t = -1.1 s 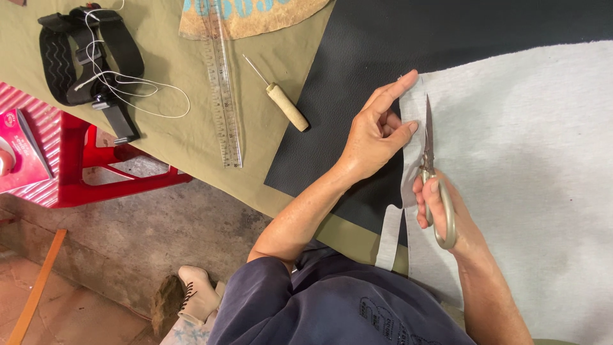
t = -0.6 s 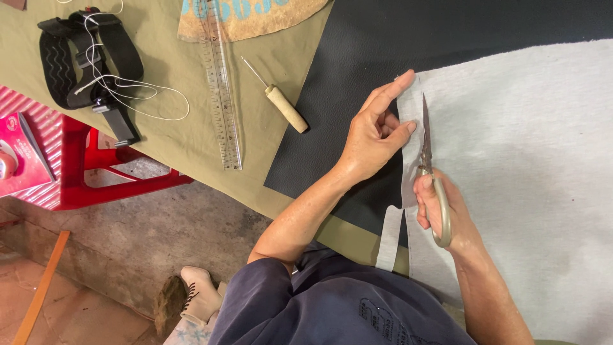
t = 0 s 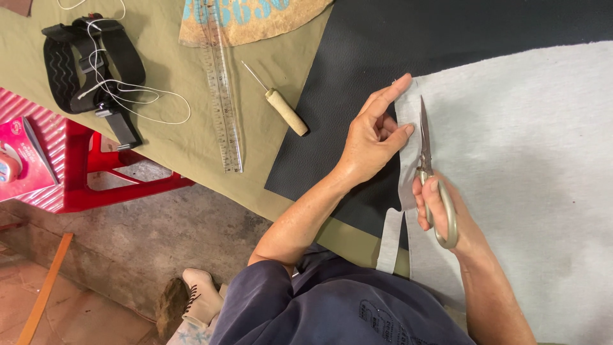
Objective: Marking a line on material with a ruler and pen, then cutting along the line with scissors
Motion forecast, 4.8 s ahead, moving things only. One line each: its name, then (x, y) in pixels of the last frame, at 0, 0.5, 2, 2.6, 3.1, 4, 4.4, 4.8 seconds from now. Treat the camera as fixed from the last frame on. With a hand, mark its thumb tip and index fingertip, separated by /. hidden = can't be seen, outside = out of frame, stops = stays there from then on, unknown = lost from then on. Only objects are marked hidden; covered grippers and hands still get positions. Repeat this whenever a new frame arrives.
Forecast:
large metal scissors: (428, 173) (429, 165) (430, 153) (429, 150) (430, 145) (430, 140) (432, 135) (438, 125)
narrow light gray fabric strip: (405, 188) (404, 187) (403, 176) stops
left hand: (408, 127)/(404, 78) (409, 129)/(405, 80) (409, 124)/(398, 72) (412, 94)/(394, 58) (414, 94)/(395, 56) (413, 94)/(394, 55) (411, 95)/(390, 56) (411, 97)/(390, 59)
right hand: (431, 173)/(413, 192) (428, 165)/(414, 186) (428, 152)/(415, 175) (428, 153)/(415, 174) (425, 146)/(421, 173) (425, 139)/(423, 170) (427, 136)/(418, 163) (435, 124)/(423, 149)

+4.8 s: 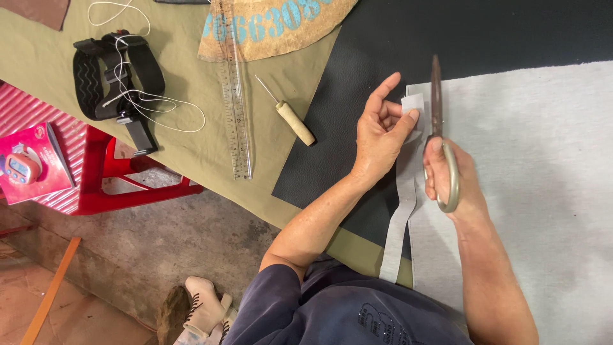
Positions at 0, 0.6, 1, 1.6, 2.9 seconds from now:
large metal scissors: (439, 139) (564, 190) (571, 208) (564, 241) (564, 241)
narrow light gray fabric strip: (406, 186) (398, 185) (397, 213) (384, 213) (390, 168)
left hand: (413, 113)/(393, 77) (392, 101)/(377, 65) (407, 132)/(393, 90) (381, 91)/(362, 74) (264, 16)/outside
right hand: (436, 137)/(424, 162) (538, 197)/(558, 207) (540, 213)/(572, 212) (391, 231)/(380, 232) (487, 267)/(489, 263)

